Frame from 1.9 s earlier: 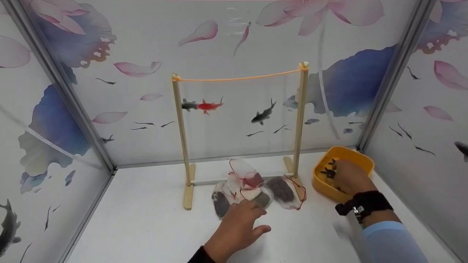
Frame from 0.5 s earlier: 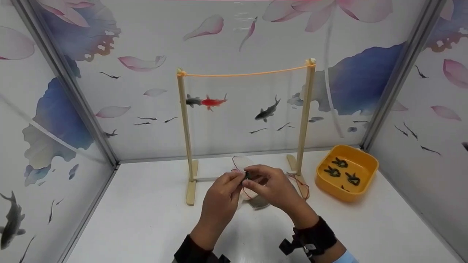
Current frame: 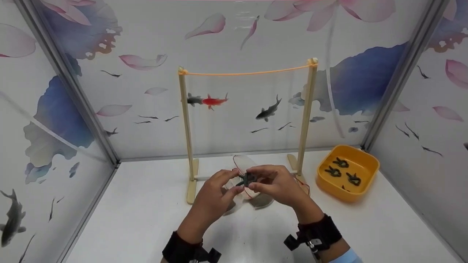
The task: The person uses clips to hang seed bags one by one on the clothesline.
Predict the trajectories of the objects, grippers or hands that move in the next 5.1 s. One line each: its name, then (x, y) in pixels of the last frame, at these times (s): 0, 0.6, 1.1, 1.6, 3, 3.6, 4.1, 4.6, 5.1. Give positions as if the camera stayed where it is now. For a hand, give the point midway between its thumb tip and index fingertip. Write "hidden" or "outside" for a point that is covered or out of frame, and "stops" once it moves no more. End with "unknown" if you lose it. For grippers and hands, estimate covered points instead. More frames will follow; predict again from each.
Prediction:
mesh bag of brown seeds: (290, 194) (290, 194) (285, 189) (281, 181) (291, 94) (291, 103) (289, 113) stops
dark green clip: (246, 180) (239, 178) (235, 176) (237, 177) (282, 71) (285, 80) (289, 88) stops
left hand: (245, 178) (240, 180) (234, 181) (235, 181) (280, 72) (284, 80) (265, 127) (271, 180) (286, 197)
right hand: (251, 179) (269, 180) (300, 206) (292, 188) (303, 74) (299, 83) (301, 98) (330, 128) (338, 180)

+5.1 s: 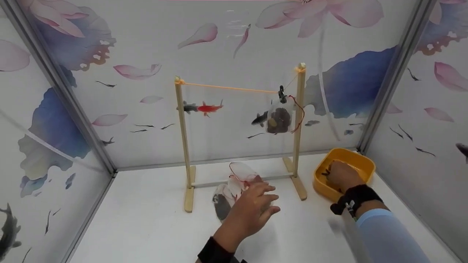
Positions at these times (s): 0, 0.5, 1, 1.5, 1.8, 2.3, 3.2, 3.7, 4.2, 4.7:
mesh bag of red seeds: (250, 178) (250, 178) (250, 178) hidden hidden hidden (248, 183) (252, 186) (261, 191) (259, 154)
dark green clip: (326, 173) (326, 177) (302, 163) (245, 177) (241, 181) (234, 180) (228, 181) (229, 182) (229, 184) (231, 156)
left hand: (283, 203) (286, 210) (261, 191) (234, 175) (242, 181) (235, 181) (227, 179) (228, 180) (228, 180) (229, 151)
right hand: (335, 183) (332, 183) (301, 165) (250, 179) (246, 185) (248, 177) (257, 194) (262, 194) (267, 180) (265, 147)

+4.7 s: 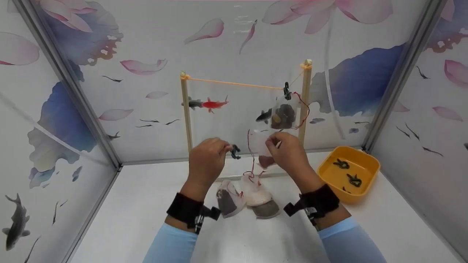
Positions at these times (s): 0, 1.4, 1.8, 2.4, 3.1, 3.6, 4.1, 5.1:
mesh bag of red seeds: (263, 150) (274, 118) (271, 122) (267, 123) stops
dark green clip: (235, 151) (269, 90) (270, 93) stops
dark green clip: (354, 180) (354, 180) (354, 180) (354, 180) hidden hidden hidden (243, 187)
left hand: (234, 147) (271, 86) (272, 98) (240, 163) (273, 194) (296, 223) (291, 223) (241, 183)
right hand: (270, 144) (283, 105) (281, 115) (296, 126) (338, 165) unknown

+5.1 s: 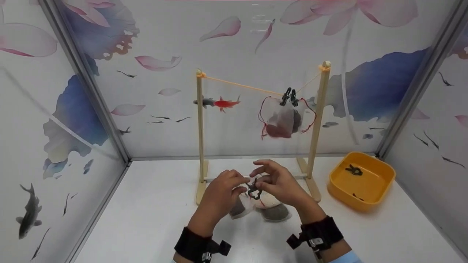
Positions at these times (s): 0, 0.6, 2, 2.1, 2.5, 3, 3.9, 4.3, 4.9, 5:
mesh bag of white seeds: (268, 200) (268, 200) (264, 197) (264, 198) (265, 201) (262, 197) (273, 157) (271, 126) stops
dark green clip: (254, 189) (254, 185) (248, 183) (247, 183) (247, 183) (244, 182) (242, 149) (251, 91) (258, 88) (260, 92)
left hand: (251, 185) (252, 182) (247, 189) (247, 188) (246, 187) (243, 185) (239, 150) (250, 93) (259, 86) (261, 87)
right hand: (259, 174) (260, 182) (271, 189) (271, 189) (273, 192) (268, 186) (280, 145) (279, 110) (277, 104) (276, 103)

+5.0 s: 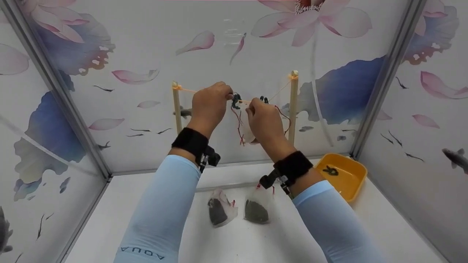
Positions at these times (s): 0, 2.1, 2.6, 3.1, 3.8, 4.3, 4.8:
dark green clip: (331, 170) (331, 170) (326, 175) (321, 179) (250, 180) (232, 186) (228, 189)
left hand: (236, 97) (276, 215) (279, 224) (271, 219) (235, 183) (235, 186) (231, 190)

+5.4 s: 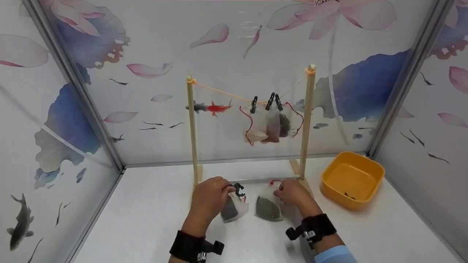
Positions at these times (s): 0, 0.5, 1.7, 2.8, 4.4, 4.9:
mesh bag of green seeds: (268, 205) (263, 200) (242, 132) (245, 129) (238, 135) (238, 135)
dark green clip: (238, 190) (235, 188) (226, 92) (236, 97) (238, 108) (238, 108)
left hand: (236, 189) (233, 185) (224, 88) (235, 96) (263, 197) (278, 211)
right hand: (279, 196) (269, 185) (246, 112) (248, 106) (339, 172) unknown

